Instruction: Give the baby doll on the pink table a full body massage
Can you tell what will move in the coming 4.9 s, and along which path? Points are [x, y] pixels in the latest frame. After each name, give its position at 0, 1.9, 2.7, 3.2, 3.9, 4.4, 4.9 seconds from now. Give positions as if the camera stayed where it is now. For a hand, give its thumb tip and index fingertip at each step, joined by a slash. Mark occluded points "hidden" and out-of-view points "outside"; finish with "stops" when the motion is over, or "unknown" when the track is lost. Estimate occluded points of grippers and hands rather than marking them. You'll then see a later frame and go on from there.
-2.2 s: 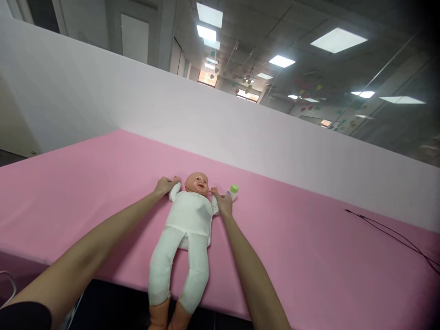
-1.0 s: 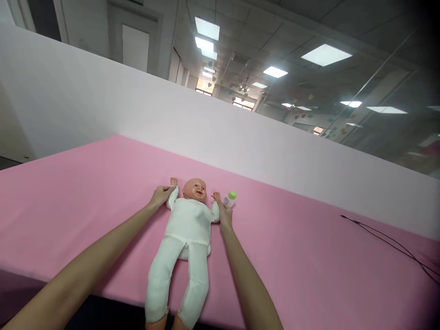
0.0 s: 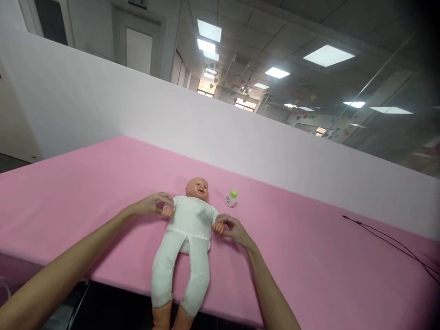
left hand: [168, 214]/[175, 209] [184, 191]/[181, 193] [167, 210]/[170, 197] [158, 192]/[152, 183] [172, 190]/[169, 179] [184, 180]/[179, 188] [159, 226]/[168, 221]
right hand: [218, 230]/[216, 221] [216, 200]/[213, 202] [232, 220]/[234, 210] [237, 219]/[240, 222] [227, 215]/[229, 208] [216, 199]/[215, 202] [219, 245]/[215, 238]

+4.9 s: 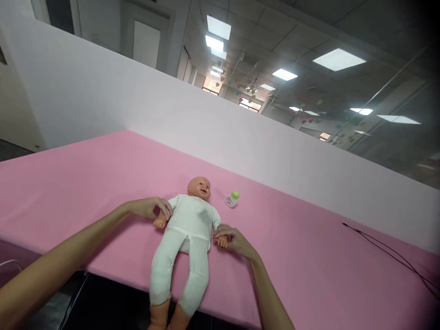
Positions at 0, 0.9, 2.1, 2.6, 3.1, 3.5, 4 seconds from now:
left hand: [160, 223]/[169, 219] [152, 187]/[146, 192] unknown
right hand: [219, 246]/[215, 239] [240, 217]/[243, 219] [213, 199]/[219, 184] [190, 196]/[196, 179] [190, 225]/[191, 205] [198, 213]/[203, 201] [191, 222]/[192, 204]

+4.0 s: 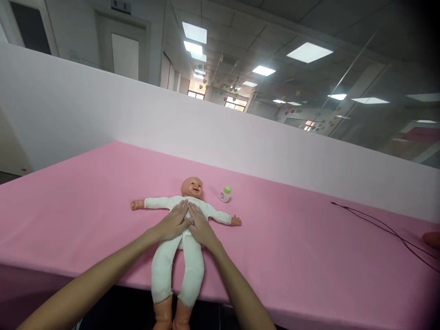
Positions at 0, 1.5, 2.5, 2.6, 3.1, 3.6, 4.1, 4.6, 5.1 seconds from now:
left hand: [193, 218]/[191, 203] [197, 219]/[193, 203] [189, 211]/[185, 199] [183, 217]/[176, 205] [155, 329]/[167, 311] [142, 308]/[152, 301] [176, 211]/[178, 213] [124, 308]/[128, 309] [176, 219]/[177, 214]
right hand: [186, 220]/[186, 203] [188, 218]/[190, 203] [202, 211]/[206, 203] [206, 216]/[209, 208] [233, 216]/[237, 224] [238, 207]/[237, 209] [200, 203]/[207, 212] unknown

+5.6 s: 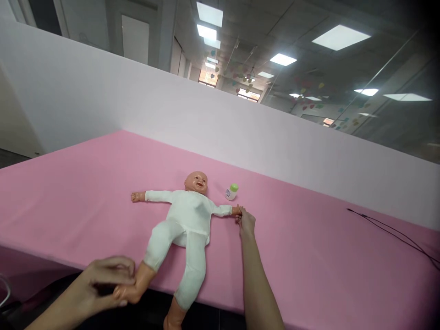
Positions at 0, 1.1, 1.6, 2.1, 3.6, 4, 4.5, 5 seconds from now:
left hand: [130, 295]/[132, 291] [113, 305]/[124, 285] [172, 217]/[176, 211] [116, 296]/[128, 278] [161, 237]/[164, 227] [152, 242]/[156, 229] [132, 273]/[139, 257] [160, 225]/[165, 220]
right hand: [239, 203]/[241, 210] [238, 202]/[241, 212] [211, 201]/[212, 208] [236, 203]/[239, 212] [218, 199]/[219, 207] [233, 198]/[232, 205] [236, 197]/[234, 203] [228, 197]/[226, 204]

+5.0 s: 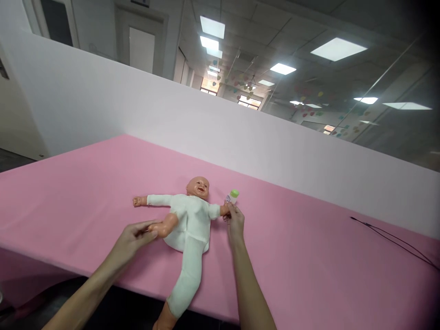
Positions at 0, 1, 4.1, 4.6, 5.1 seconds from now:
left hand: [160, 230]/[164, 224] [166, 227]/[170, 221] [177, 188]/[173, 188] [180, 186]/[178, 190] [171, 182]/[169, 186]
right hand: [228, 204]/[226, 210] [223, 205]/[221, 210] [214, 282]/[218, 264] [214, 258]/[211, 245] [202, 321]/[202, 291]

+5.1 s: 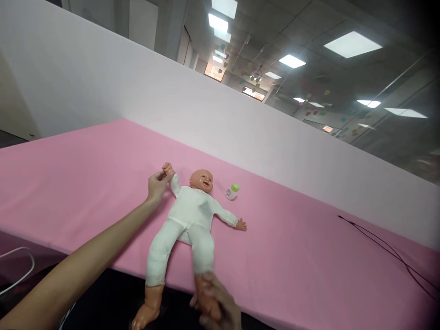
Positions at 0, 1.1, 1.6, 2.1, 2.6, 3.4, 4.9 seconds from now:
left hand: [174, 174]/[172, 177] [183, 184]/[180, 180] [183, 182]/[180, 180] [184, 183]/[182, 180] [182, 180]/[179, 180] [193, 198]/[193, 193] [177, 176]/[174, 177]
right hand: [205, 308]/[205, 281] [200, 301]/[202, 269] [205, 293]/[204, 264] [208, 283]/[207, 258] [218, 291]/[214, 265] [207, 230]/[204, 217] [210, 327]/[209, 290]

